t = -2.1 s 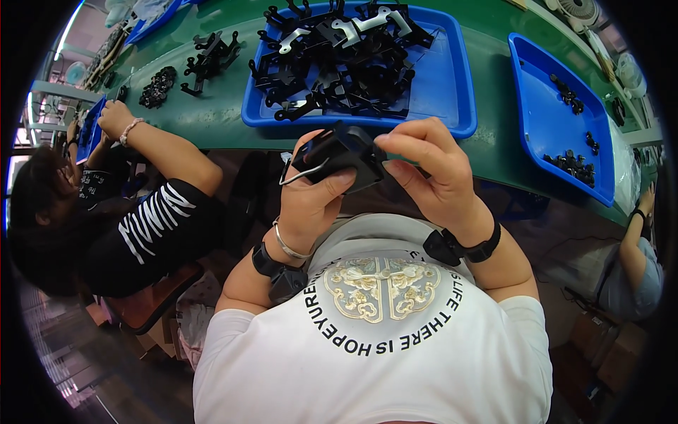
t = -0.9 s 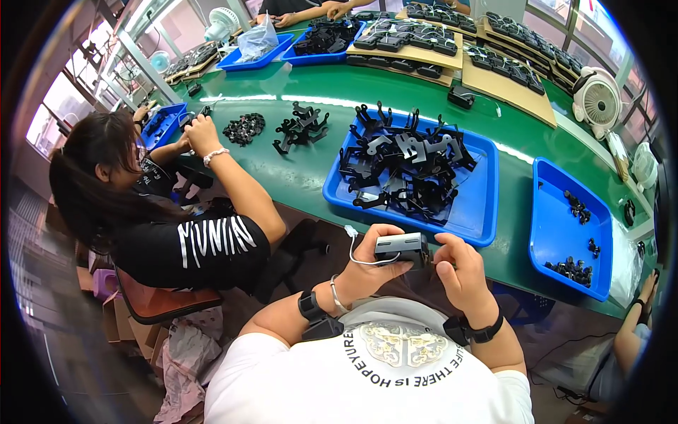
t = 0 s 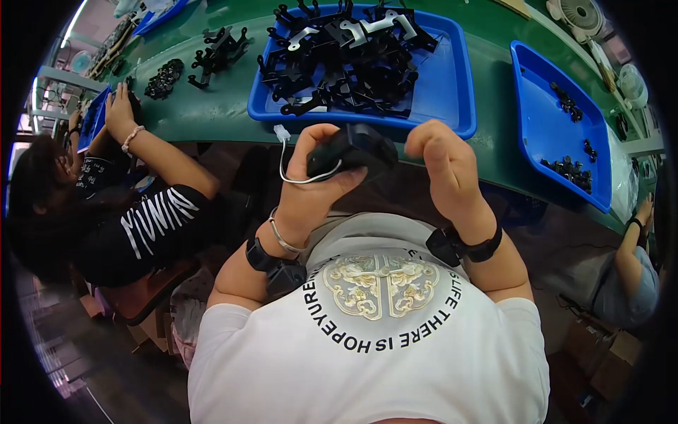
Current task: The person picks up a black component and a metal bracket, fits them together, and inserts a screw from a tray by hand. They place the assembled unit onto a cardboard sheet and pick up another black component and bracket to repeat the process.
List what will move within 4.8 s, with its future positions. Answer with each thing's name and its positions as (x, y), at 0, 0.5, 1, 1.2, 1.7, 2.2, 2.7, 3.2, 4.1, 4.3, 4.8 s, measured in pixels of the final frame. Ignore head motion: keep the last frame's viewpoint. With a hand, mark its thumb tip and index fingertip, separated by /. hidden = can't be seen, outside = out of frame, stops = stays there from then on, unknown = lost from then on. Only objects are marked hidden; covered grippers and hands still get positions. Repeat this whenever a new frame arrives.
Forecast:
black component with bracket and white cable: (352, 155) (334, 147) (352, 154) (348, 160) (345, 155) (348, 157) (352, 158) (352, 159) (347, 158) (342, 148) (328, 136)
left hand: (361, 172)/(342, 131) (350, 164)/(326, 131) (360, 167)/(347, 135) (353, 162)/(342, 134) (363, 176)/(340, 135) (363, 176)/(343, 138) (364, 176)/(347, 139) (365, 179)/(349, 139) (360, 177)/(341, 134) (357, 175)/(336, 131) (343, 150)/(314, 117)
right hand: (419, 146)/(410, 150) (384, 184)/(378, 122) (389, 138)/(384, 117) (387, 148)/(383, 134) (396, 141)/(402, 151) (388, 153)/(394, 144) (383, 150)/(401, 154) (384, 154)/(396, 155) (381, 131)/(384, 124) (393, 129)/(383, 107) (377, 157)/(387, 101)

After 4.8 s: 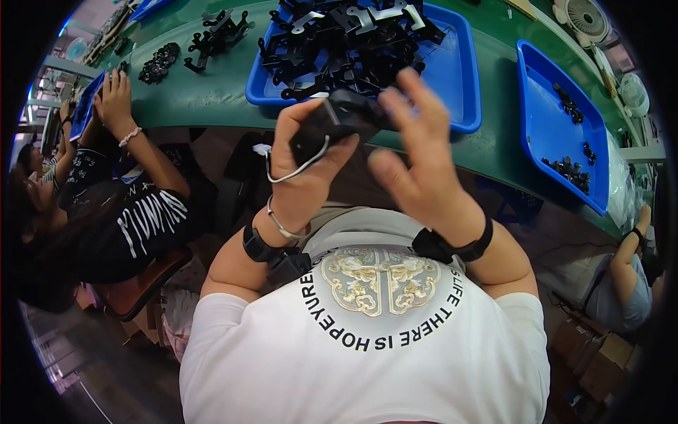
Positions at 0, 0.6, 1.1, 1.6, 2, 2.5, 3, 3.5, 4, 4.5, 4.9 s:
black component with bracket and white cable: (336, 124) (331, 128) (338, 128) (340, 132) (337, 131) (348, 140) (355, 136) (393, 172) (408, 166) (404, 153) (424, 137)
left hand: (352, 139)/(322, 103) (360, 149)/(337, 117) (355, 144)/(336, 116) (353, 141)/(341, 118) (353, 143)/(337, 116) (366, 153)/(347, 124) (372, 151)/(352, 122) (393, 185)/(387, 139) (370, 147)/(383, 119) (366, 137)/(384, 113) (383, 118)/(404, 97)
right hand: (391, 149)/(403, 90) (366, 205)/(378, 123) (373, 194)/(398, 107) (353, 217)/(362, 132) (354, 207)/(383, 115) (362, 224)/(381, 132) (384, 211)/(398, 129) (423, 193)/(420, 133) (428, 194)/(455, 143) (426, 183)/(440, 132) unknown

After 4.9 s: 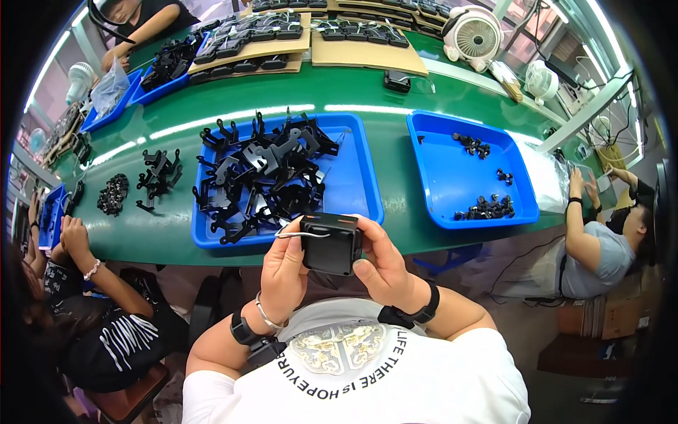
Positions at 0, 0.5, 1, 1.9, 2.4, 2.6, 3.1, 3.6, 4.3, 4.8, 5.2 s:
black component with bracket and white cable: (329, 244) (359, 169) (366, 87) (388, 106) stops
cardboard sheet carrying black components: (367, 49) (367, 49) (367, 49) (367, 49) (367, 49) (367, 49) (367, 54) (362, 55) (376, 60) (384, 71) (380, 77)
left hand: (293, 239)/(308, 216) (316, 217)/(333, 184) (162, 248)/(158, 238) (174, 253)/(166, 244) (148, 215)/(149, 238) (263, 80)/(266, 85) (321, 55)/(307, 61) (325, 55)/(310, 58) (326, 63)/(317, 69) (335, 72)/(327, 79) (327, 62)/(324, 69)

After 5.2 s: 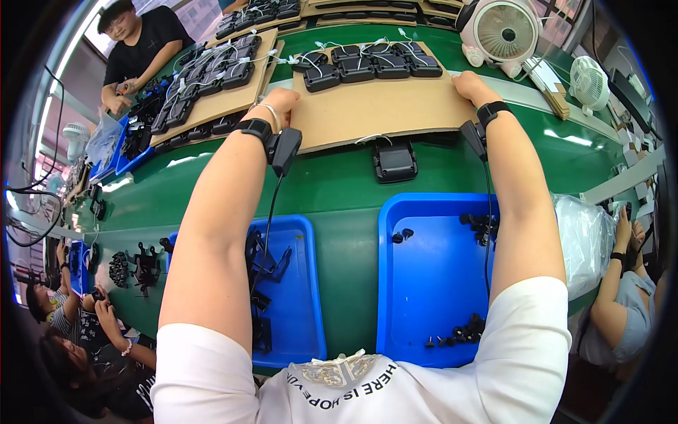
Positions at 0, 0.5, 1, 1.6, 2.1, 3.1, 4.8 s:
cardboard sheet carrying black components: (379, 95) (381, 96) (394, 91) (423, 94) (473, 189) (494, 246) (519, 245)
blue tray of screws: (450, 278) (450, 278) (450, 278) (450, 278) (450, 278) (450, 278) (424, 277)
left hand: (301, 93)/(301, 102) (302, 89)/(302, 93) (315, 77)/(314, 82) (334, 68)/(334, 75) (385, 180)/(390, 183) (439, 260)/(436, 254) (380, 291)/(369, 286)
right hand: (450, 75)/(463, 86) (454, 82)/(458, 88) (472, 80)/(475, 86) (523, 97)/(522, 99) (581, 197)/(575, 192) (568, 258)/(566, 256) (548, 310)/(551, 294)

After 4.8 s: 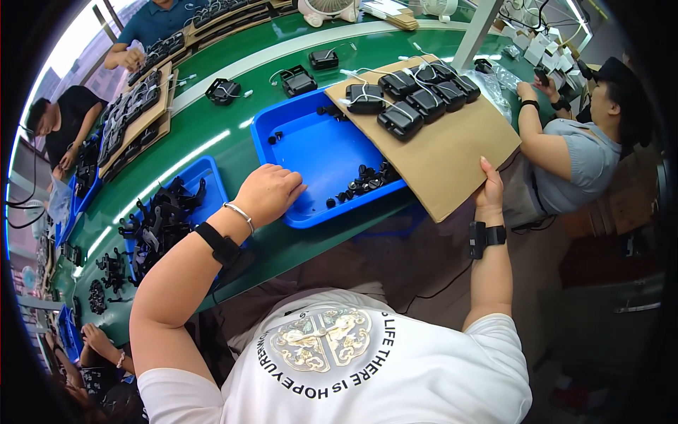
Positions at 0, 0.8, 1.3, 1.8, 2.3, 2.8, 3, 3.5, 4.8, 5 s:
cardboard sheet carrying black components: (429, 132) (428, 126) (429, 128) (429, 123) (430, 123) (432, 126) (429, 127) (430, 129) (418, 129) (413, 120)
blue tray of screws: (331, 157) (325, 164) (325, 164) (325, 164) (325, 164) (322, 165) (322, 161) (338, 160) (346, 170) (341, 170)
bunch of black knob screws: (366, 182) (366, 182) (360, 192) (359, 198) stops
left hand: (302, 189)/(292, 190) (377, 167)/(393, 145) (402, 179)/(416, 165) (341, 176)/(357, 167) (345, 144)/(351, 129) (299, 251)/(315, 216) (303, 241)/(314, 215) (324, 227)/(328, 213) (367, 230)/(371, 211) (367, 253)/(376, 233)
right hand: (483, 159)/(478, 147) (485, 154)/(477, 145) (488, 156)/(480, 147) (488, 154)/(479, 145) (488, 157)/(481, 147) (486, 155)/(481, 144) (481, 159)/(477, 147) (474, 157)/(468, 147) (479, 151)/(472, 145) (501, 147)/(502, 142)

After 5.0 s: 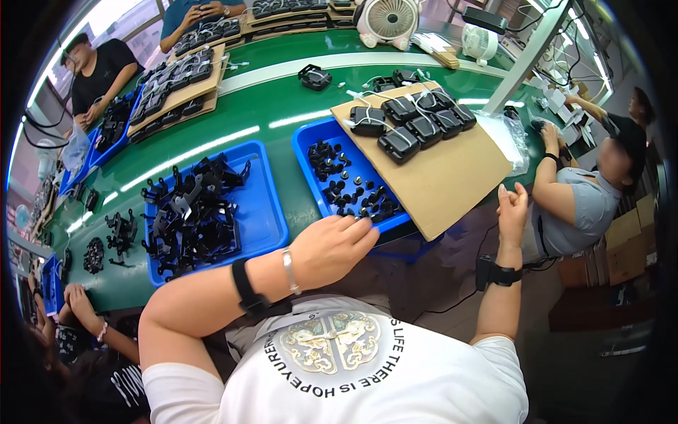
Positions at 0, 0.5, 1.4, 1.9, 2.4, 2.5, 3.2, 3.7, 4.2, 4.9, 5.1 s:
black component with white cable: (442, 99) (442, 99) (449, 99) (427, 55) (239, 281) (234, 288) (210, 320) (207, 313) (198, 284) stops
black metal bracket: hidden hidden hidden hidden hidden hidden (195, 190) (217, 183) (221, 273) (231, 275) (229, 277)
left hand: (357, 252)/(368, 236) (275, 308)/(275, 302) (270, 306)/(269, 301) (248, 304)/(248, 295) (243, 300)/(254, 250) (236, 306)/(244, 262) (204, 338)/(201, 303) (199, 331)/(199, 294) (209, 303)/(184, 271) (193, 291)/(191, 266) (194, 295)/(187, 268)
right hand: (501, 185)/(503, 181) (464, 88)/(471, 91) (451, 93)/(456, 97) (451, 46)/(455, 40) (251, 297)/(234, 266) (242, 300)/(224, 275) (202, 196)/(189, 184) (216, 194)/(226, 196) (223, 277)/(238, 283) (223, 249)/(231, 277) (223, 250)/(230, 279)

